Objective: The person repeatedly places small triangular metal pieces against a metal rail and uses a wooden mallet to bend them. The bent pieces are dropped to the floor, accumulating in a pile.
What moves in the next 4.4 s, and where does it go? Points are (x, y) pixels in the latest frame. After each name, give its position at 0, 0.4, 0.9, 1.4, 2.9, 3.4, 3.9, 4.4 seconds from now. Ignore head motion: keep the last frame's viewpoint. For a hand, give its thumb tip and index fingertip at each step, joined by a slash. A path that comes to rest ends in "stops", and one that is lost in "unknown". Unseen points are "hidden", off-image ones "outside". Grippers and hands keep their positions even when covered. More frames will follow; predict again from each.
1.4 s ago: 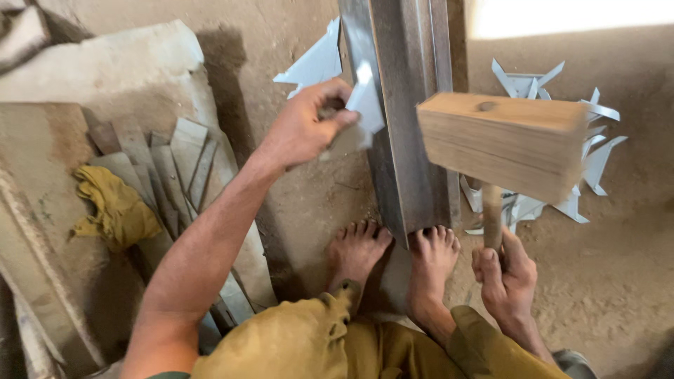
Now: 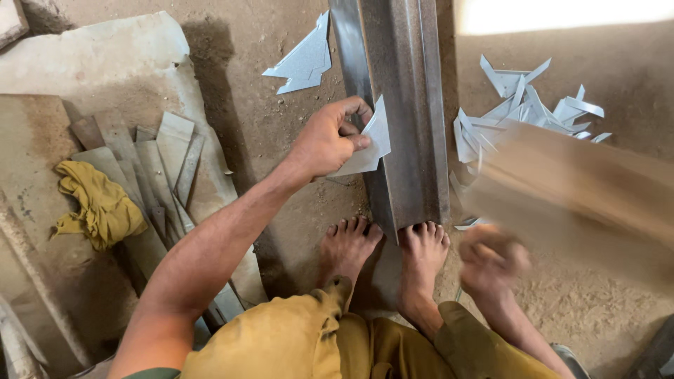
wooden mallet: (574, 205) (545, 191) (532, 110) (555, 148) (565, 122) (489, 120) (473, 134) (474, 134)
triangular sheet metal piece: (369, 142) (371, 141) (371, 139) (374, 133) (417, 110) (418, 110) (416, 219) (360, 118)
left hand: (370, 141)/(368, 128) (367, 142)/(365, 130) (366, 142)/(357, 131) (374, 143)/(355, 130) (413, 96)/(408, 81) (414, 93)/(416, 86) (408, 218)/(406, 200) (349, 115)/(350, 115)
right hand: (510, 227)/(483, 233) (469, 236)/(466, 226) (470, 217)/(455, 234) (462, 235)/(446, 240) (499, 227)/(515, 205) (477, 225)/(494, 203) (427, 233)/(429, 241) (495, 227)/(512, 220)

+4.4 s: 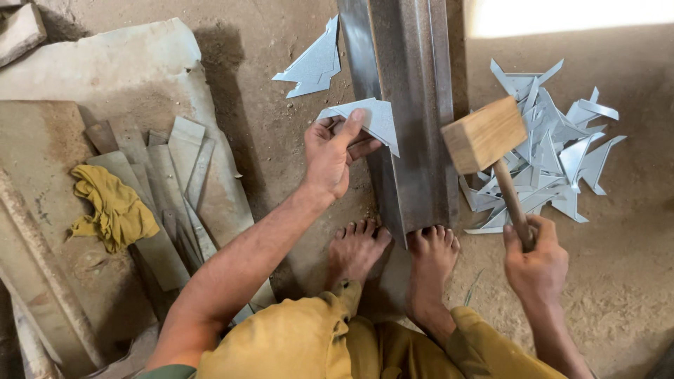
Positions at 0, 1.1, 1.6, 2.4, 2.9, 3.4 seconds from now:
wooden mallet: (485, 136) (603, 130) (652, 160) (651, 107) (648, 159) (524, 94)
left hand: (359, 118)/(360, 118) (361, 112)/(358, 117) (362, 112)/(362, 116) (378, 105)/(361, 79) (383, 124)/(357, 104) (390, 117)/(368, 91)
right hand: (507, 230)/(524, 224) (524, 248)/(505, 245) (524, 248)/(496, 237) (553, 229)/(524, 233) (515, 239)/(481, 241) (484, 206)/(463, 221)

